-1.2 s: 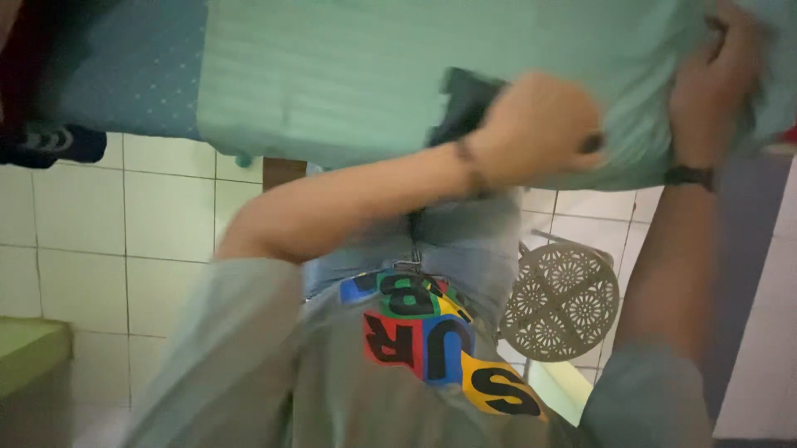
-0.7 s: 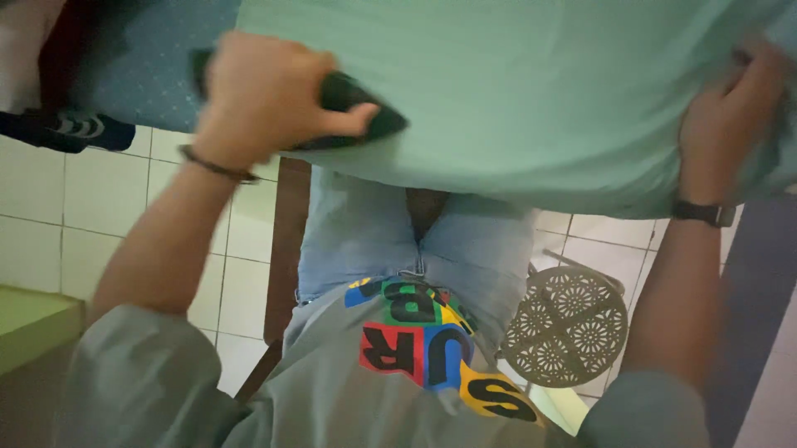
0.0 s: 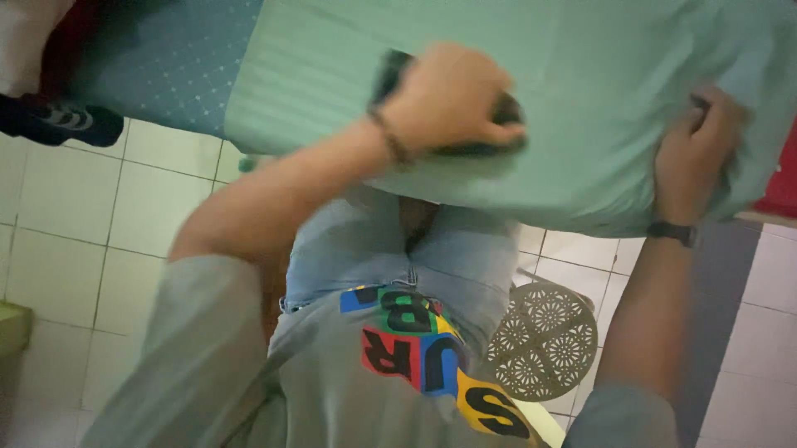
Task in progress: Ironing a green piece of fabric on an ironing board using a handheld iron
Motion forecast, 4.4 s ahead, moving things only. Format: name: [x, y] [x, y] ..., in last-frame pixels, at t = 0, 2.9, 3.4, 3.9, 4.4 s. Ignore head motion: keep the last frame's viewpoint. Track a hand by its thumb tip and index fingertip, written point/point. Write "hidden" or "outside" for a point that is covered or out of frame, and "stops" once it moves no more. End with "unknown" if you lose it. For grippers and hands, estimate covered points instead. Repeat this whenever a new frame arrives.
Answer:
black clothes iron: [448, 109] [330, 7] [292, 54] outside [300, 45]
left hand: [523, 138]/[482, 109] outside outside/[284, 34] outside/[257, 9] outside
right hand: [693, 117]/[695, 96] [685, 115]/[686, 96] [686, 119]/[688, 98] [690, 121]/[693, 100] [626, 246]/[649, 236]

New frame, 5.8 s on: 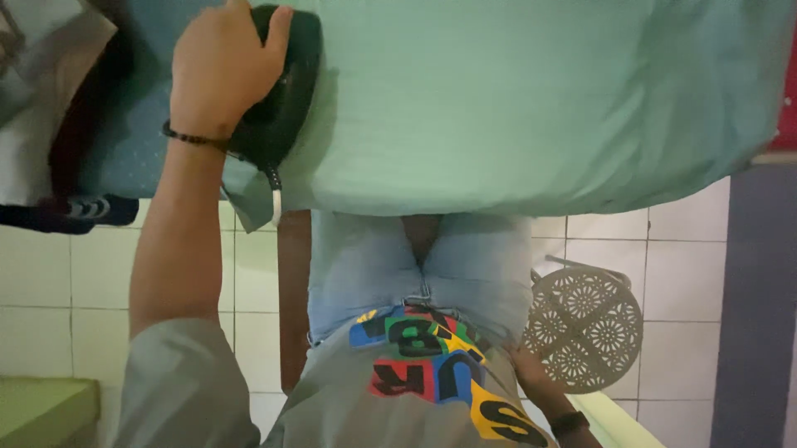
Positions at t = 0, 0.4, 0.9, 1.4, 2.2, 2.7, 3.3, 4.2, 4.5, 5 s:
black clothes iron: [274, 85] [278, 82] [284, 90] [287, 93] [286, 97] [273, 102] [273, 98] [272, 97] [323, 89] [378, 84]
left hand: [284, 13]/[249, 28] [298, 15]/[266, 1] [322, 56]/[276, 52] [334, 73]/[286, 62] [333, 78]/[288, 60] [330, 79]/[266, 76] [337, 77]/[262, 80] [342, 69]/[273, 67] [392, 65]/[333, 51] [450, 67]/[386, 58]
right hand: [502, 345]/[491, 336] [508, 347]/[504, 344] [499, 352]/[501, 336] [505, 362]/[503, 344] [497, 354]/[516, 329] [497, 364]/[508, 324] [479, 327]/[514, 302] [478, 318]/[515, 300] [480, 316]/[505, 312] [667, 141]/[665, 170]

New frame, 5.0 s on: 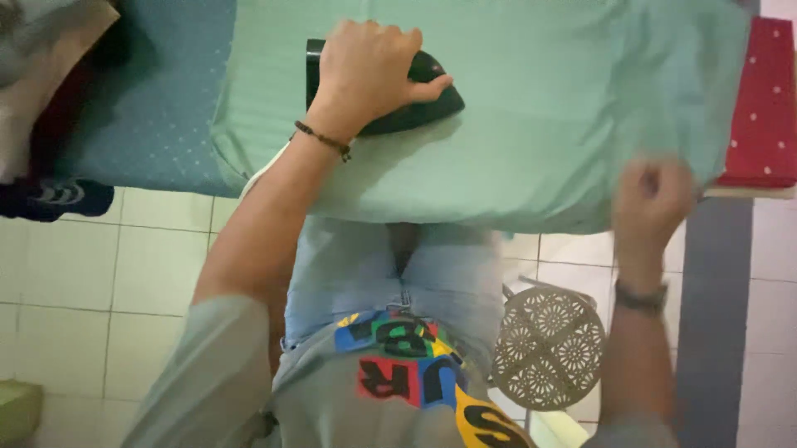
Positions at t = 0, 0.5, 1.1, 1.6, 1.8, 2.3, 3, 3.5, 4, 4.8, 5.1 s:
left hand: [451, 77]/[391, 63] [451, 73]/[394, 57] [451, 66]/[393, 60] [457, 66]/[397, 56] [452, 63]/[395, 59] [459, 62]/[396, 59] [456, 60]/[394, 57] stops
right hand: [642, 161]/[640, 188] [640, 91]/[645, 116] [645, 93]/[653, 119] [644, 90]/[648, 117] [645, 95]/[650, 116] [648, 91]/[653, 117] [648, 92]/[653, 116] [647, 90]/[652, 115] [641, 92]/[646, 115] [642, 88]/[645, 115] [643, 96]/[652, 115]

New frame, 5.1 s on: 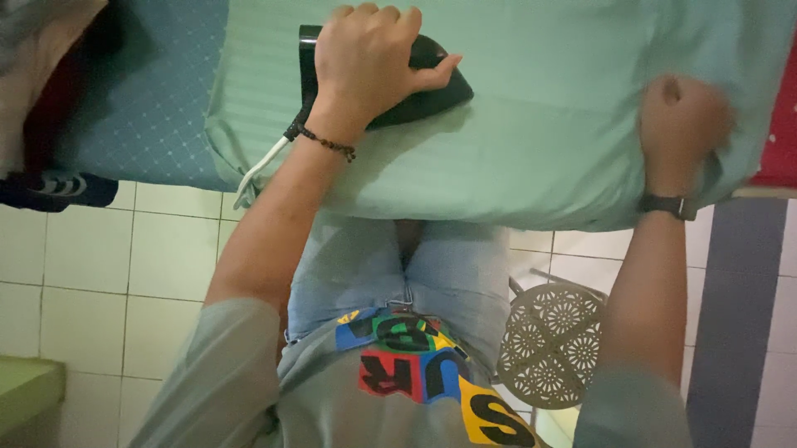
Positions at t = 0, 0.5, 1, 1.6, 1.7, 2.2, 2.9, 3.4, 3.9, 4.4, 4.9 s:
black clothes iron: [382, 76] [382, 75] [382, 73] [382, 75] [382, 73] [383, 73] [530, 74] [393, 52] [427, 57] [464, 63] [402, 76]
left hand: [456, 54]/[392, 53] [459, 55]/[396, 47] [457, 53]/[395, 52] [462, 52]/[398, 47] [460, 53]/[402, 37] [460, 49]/[401, 41] [628, 72]/[579, 67] [479, 35]/[430, 15] unknown
right hand: [668, 93]/[677, 115] [670, 86]/[673, 114] [669, 89]/[674, 114] [673, 88]/[679, 115] [667, 82]/[667, 113] [674, 87]/[677, 112] [667, 81]/[667, 112] [669, 81]/[673, 112] [666, 85]/[670, 112] [666, 81]/[669, 113] [671, 83]/[653, 104]

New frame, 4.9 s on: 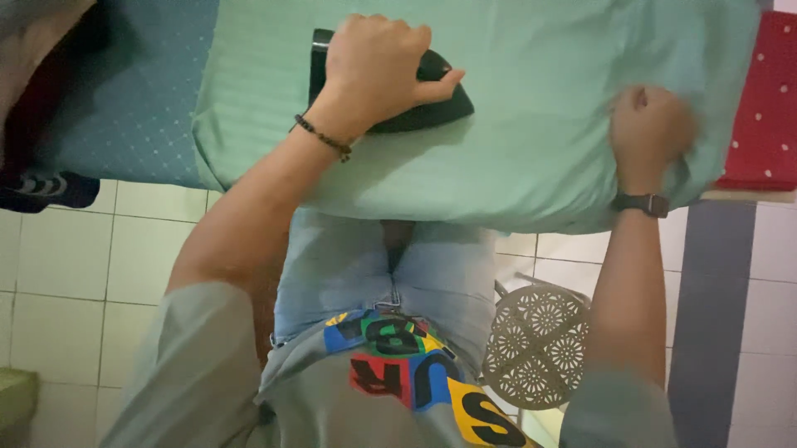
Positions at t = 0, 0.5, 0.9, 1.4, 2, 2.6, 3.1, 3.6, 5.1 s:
black clothes iron: [389, 83] [458, 101] [464, 104] [381, 90] [429, 94] stops
left hand: [465, 77]/[400, 69] [540, 102]/[492, 84] [549, 116]/[502, 89] [457, 82]/[391, 80] [511, 89]/[456, 77] stops
right hand: [641, 95]/[626, 115] [635, 95]/[633, 121] stops

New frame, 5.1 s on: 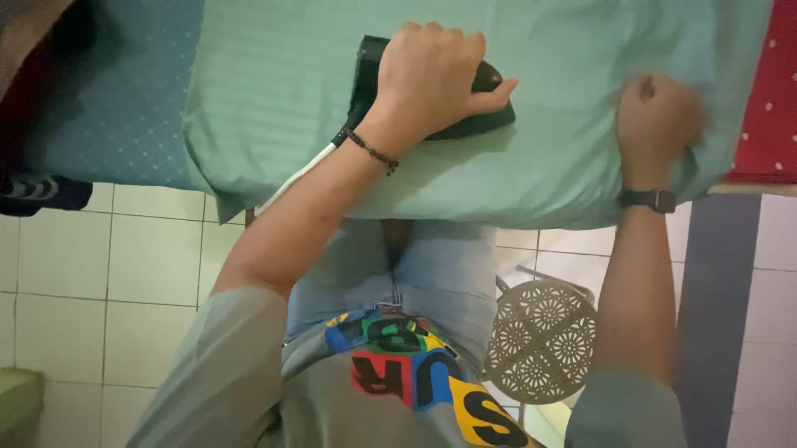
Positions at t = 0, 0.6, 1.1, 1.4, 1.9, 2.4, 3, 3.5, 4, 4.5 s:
black clothes iron: [430, 91] [429, 89] [430, 90] [491, 98] [445, 116] [346, 115] [457, 126] [404, 123] [372, 124] [373, 122]
left hand: [514, 84]/[452, 79] [516, 86]/[455, 74] [519, 83]/[457, 79] [588, 101]/[536, 92] [532, 123]/[482, 107] [422, 108]/[355, 106] [549, 136]/[499, 118] [485, 125]/[430, 112] [447, 118]/[383, 116] [449, 117]/[383, 118]

